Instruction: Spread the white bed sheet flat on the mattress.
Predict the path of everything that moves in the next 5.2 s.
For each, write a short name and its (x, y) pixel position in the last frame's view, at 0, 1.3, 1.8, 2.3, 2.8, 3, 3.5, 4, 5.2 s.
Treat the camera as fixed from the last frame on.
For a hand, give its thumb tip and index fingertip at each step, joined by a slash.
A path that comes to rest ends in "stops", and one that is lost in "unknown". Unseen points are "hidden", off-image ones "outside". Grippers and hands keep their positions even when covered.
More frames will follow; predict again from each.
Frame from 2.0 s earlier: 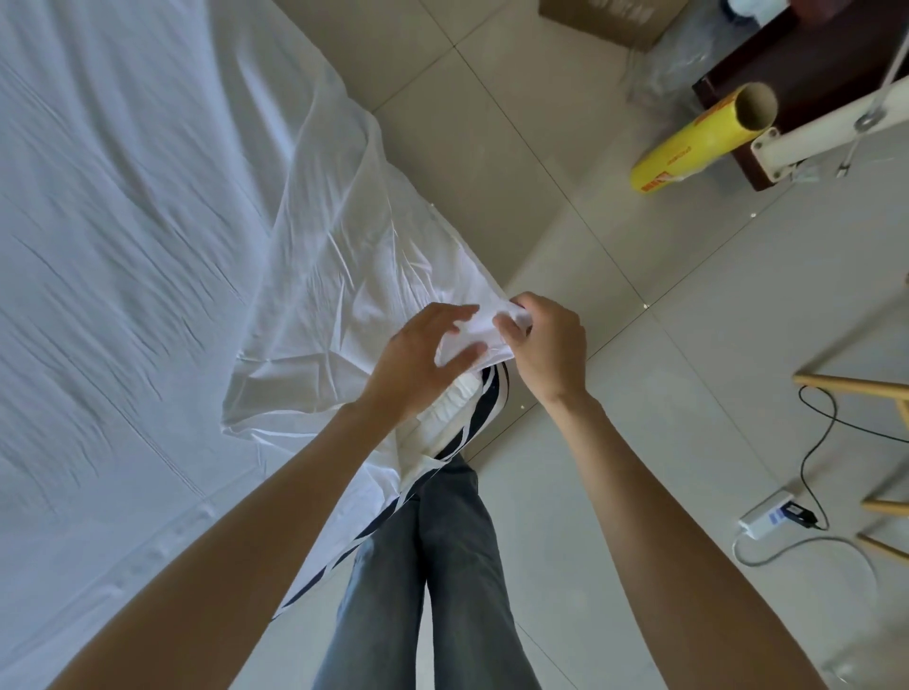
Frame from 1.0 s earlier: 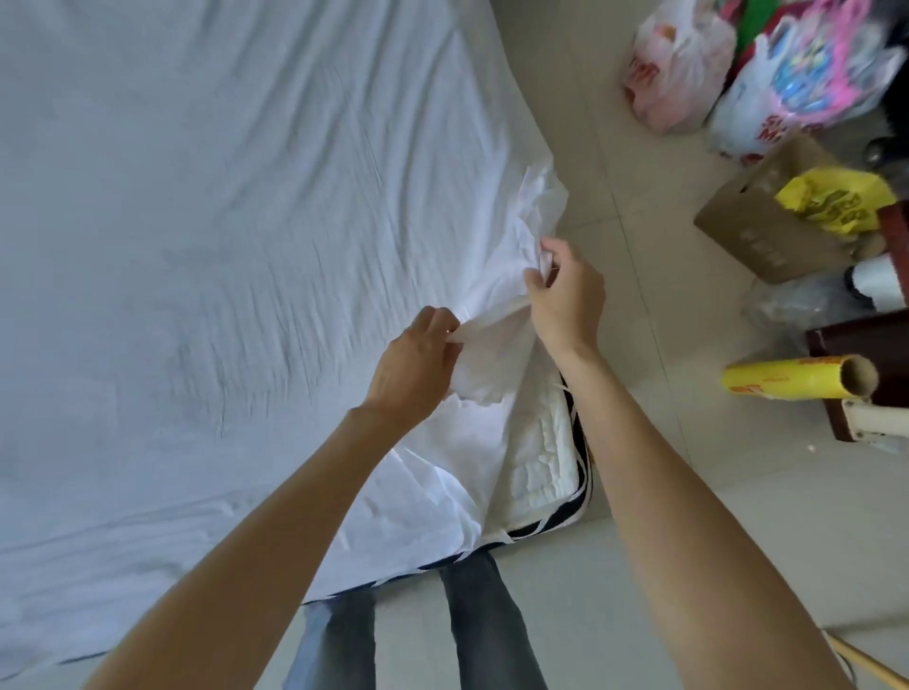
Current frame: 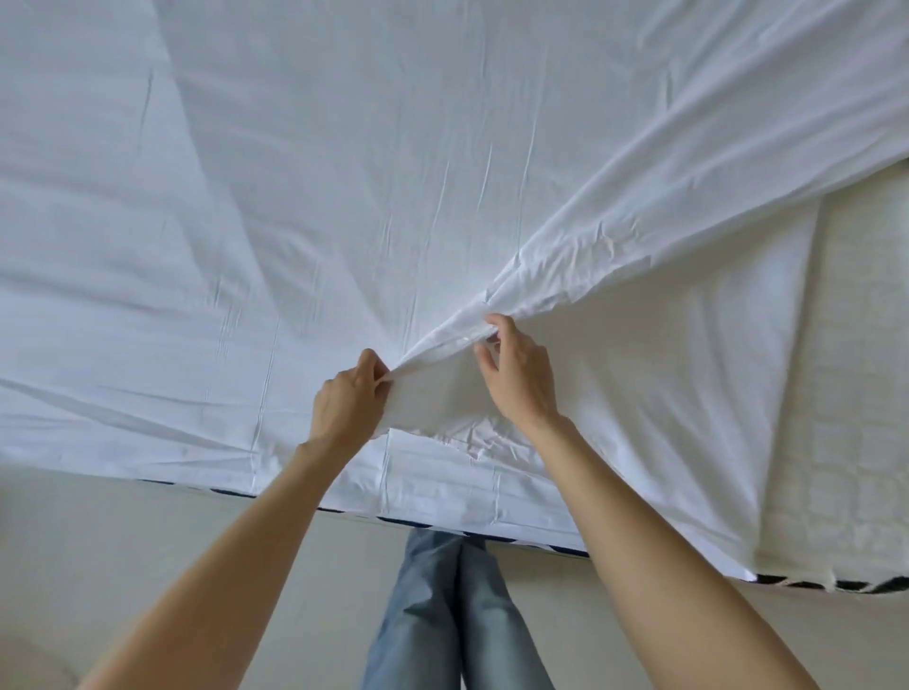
white bed sheet: (412, 249) (339, 180) (165, 230) (18, 232) outside outside outside outside outside
left hand: (381, 373)/(374, 374) (366, 318)/(363, 319) (168, 351)/(183, 353) (4, 327)/outside outside outside outside outside outside
right hand: (479, 343)/(489, 322) (349, 423)/(350, 391) (181, 456)/(184, 456) outside outside outside outside outside outside

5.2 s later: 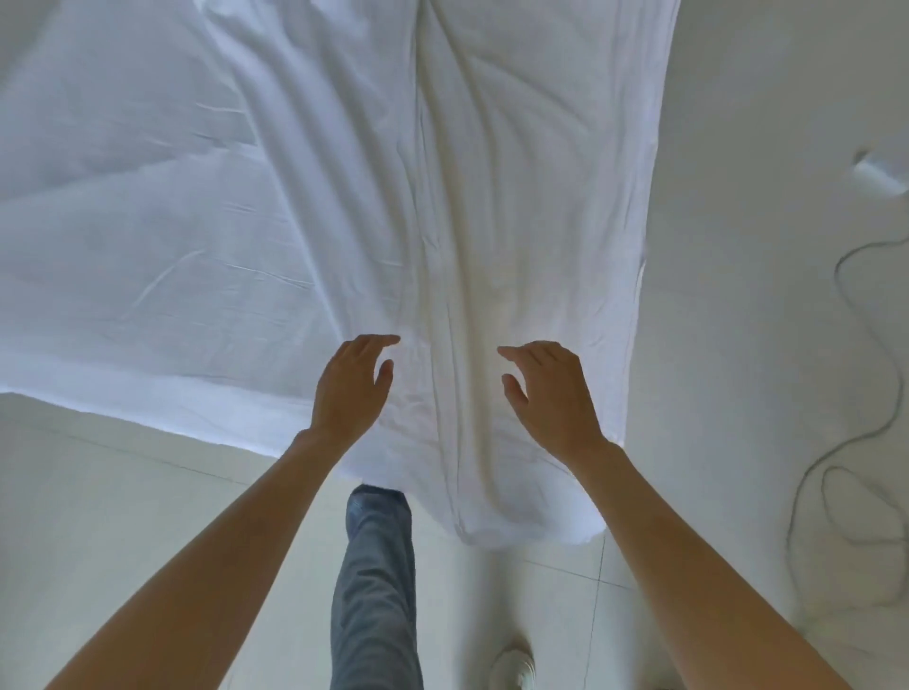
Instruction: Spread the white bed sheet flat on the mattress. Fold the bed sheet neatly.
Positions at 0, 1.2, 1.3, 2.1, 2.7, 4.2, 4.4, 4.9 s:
white bed sheet: (355, 228) (318, 134) (300, 147) (168, 285) (166, 208) outside outside outside
left hand: (387, 358)/(393, 337) (329, 245)/(335, 231) (282, 257)/(291, 246) (62, 444)/(88, 433) (27, 328)/(48, 305) outside outside outside
right hand: (509, 376)/(503, 351) (368, 278)/(367, 261) (348, 303)/(344, 279) (178, 476)/(172, 469) (138, 316)/(158, 298) outside outside outside

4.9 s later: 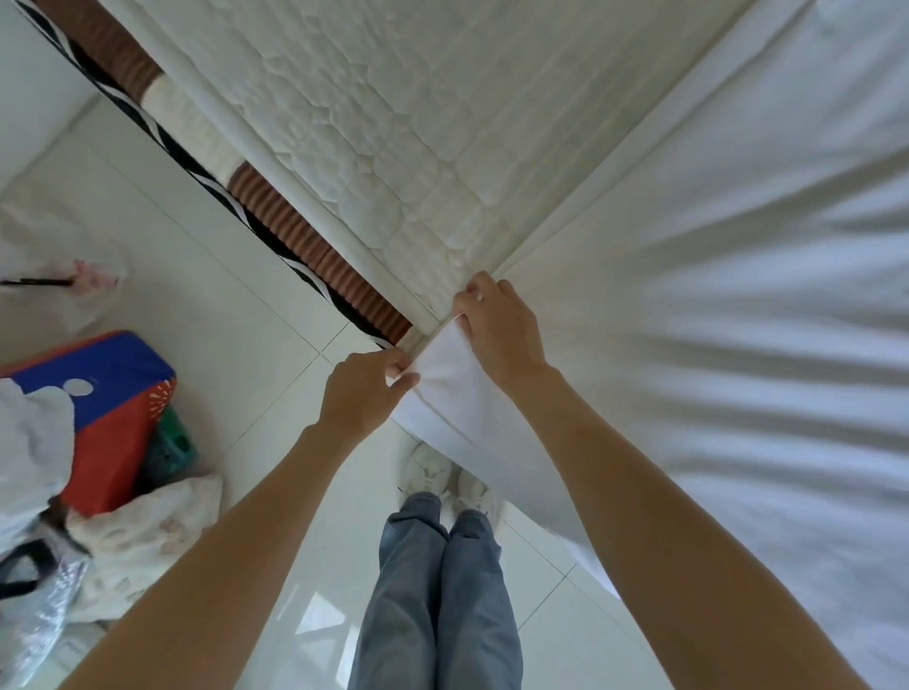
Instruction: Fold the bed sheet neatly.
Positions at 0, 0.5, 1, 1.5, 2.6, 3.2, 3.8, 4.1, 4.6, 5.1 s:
white bed sheet: (717, 327) (720, 312) (879, 266) (886, 182) (843, 143) (869, 100) (871, 67) (869, 75) (890, 32) outside
left hand: (414, 370)/(406, 369) (418, 344)/(411, 345) (573, 185)/(575, 180) (686, 134)/(668, 122) (724, 34)/(716, 36) outside outside outside outside outside
right hand: (467, 318)/(466, 317) (486, 290)/(486, 290) (715, 178)/(712, 168) (743, 69)/(733, 67) outside outside outside outside outside outside

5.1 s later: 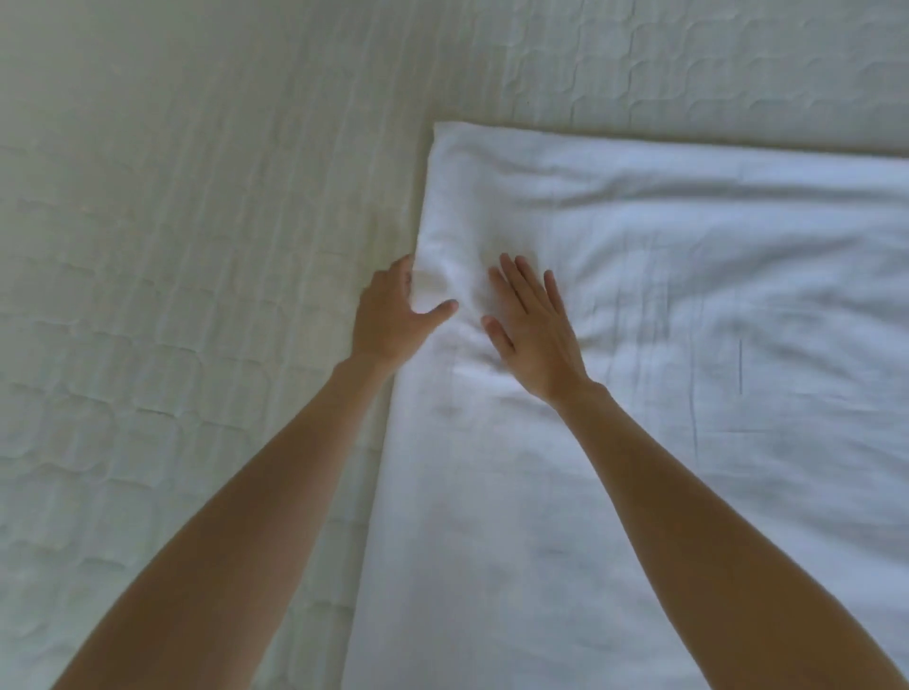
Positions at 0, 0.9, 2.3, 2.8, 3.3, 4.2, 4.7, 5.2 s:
white bed sheet: (653, 413) (653, 413) outside outside outside outside outside outside
left hand: (450, 306)/(414, 263) outside outside unknown
right hand: (487, 314)/(500, 270) outside outside outside unknown

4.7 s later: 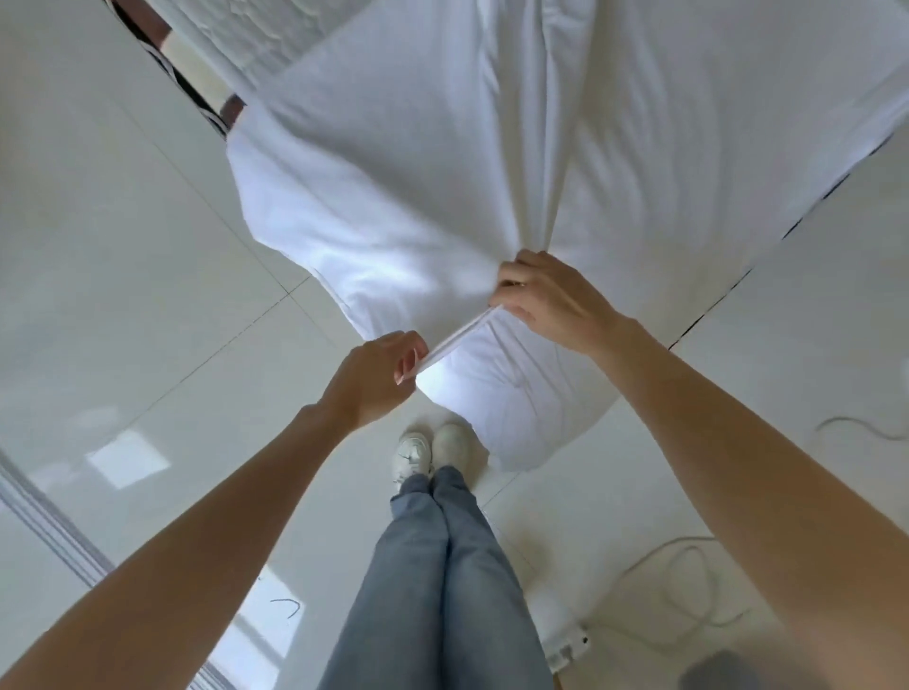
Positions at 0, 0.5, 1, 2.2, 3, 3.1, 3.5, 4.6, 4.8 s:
white bed sheet: (533, 185) (552, 242) (523, 258) (571, 176) (571, 176) (580, 168) (596, 156) (652, 158) (663, 158)
left hand: (409, 377)/(422, 364) (495, 500)/(520, 481) (576, 447)/(553, 418) (654, 224)/(648, 215) (645, 123)/(632, 107) (649, 120)/(628, 96) (692, 149)/(683, 143) (755, 257)/(744, 236) (759, 251)/(736, 230)
right hand: (513, 300)/(504, 306) (596, 428)/(586, 430) (595, 363)/(616, 346) (774, 253)/(765, 239) (657, 53)/(634, 63) (678, 8)/(654, 34) (788, 10)/(767, 41) (857, 155)/(830, 161) (850, 145)/(830, 152)

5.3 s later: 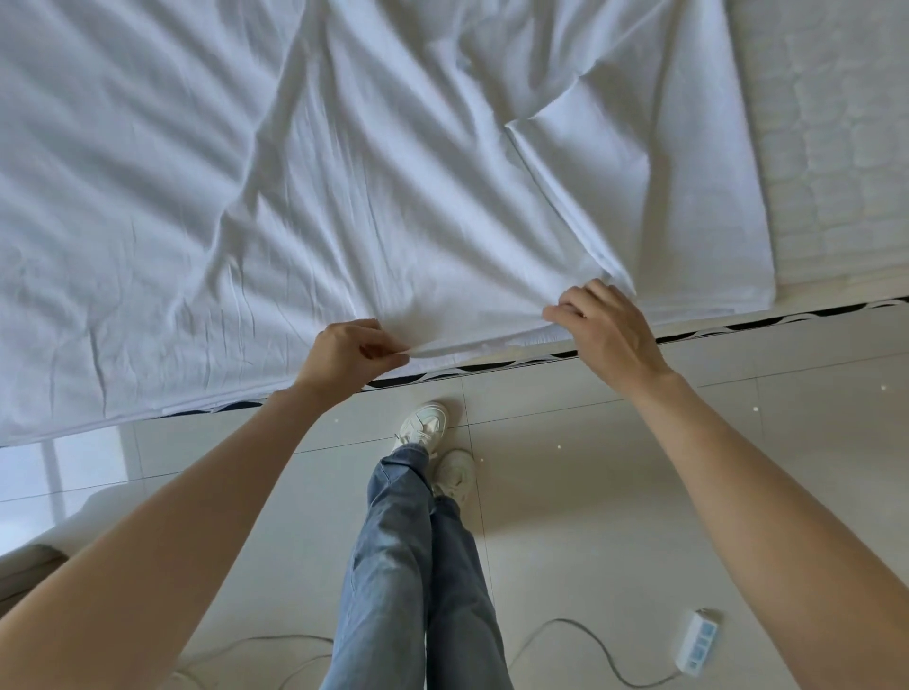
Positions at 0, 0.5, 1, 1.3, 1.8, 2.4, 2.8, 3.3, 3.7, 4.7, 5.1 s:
white bed sheet: (362, 185) (378, 158) (420, 133) (523, 92) (586, 103) (617, 113) (567, 88) (540, 64) (571, 36) (558, 69) (536, 75)
left hand: (404, 359)/(398, 358) (485, 305)/(491, 271) (569, 181)/(540, 127) (802, 233)/(798, 175) (719, 175)/(759, 167) (782, 181)/(797, 175) outside outside outside (710, 186)/(719, 126) (682, 130)/(684, 120)
right hand: (597, 320)/(556, 313) (623, 274)/(600, 258) (619, 118)/(596, 112) (835, 212)/(811, 211) (785, 254)/(784, 267) (816, 264)/(818, 263) (806, 4)/outside outside outside (750, 151)/(767, 113) (748, 159)/(736, 157)

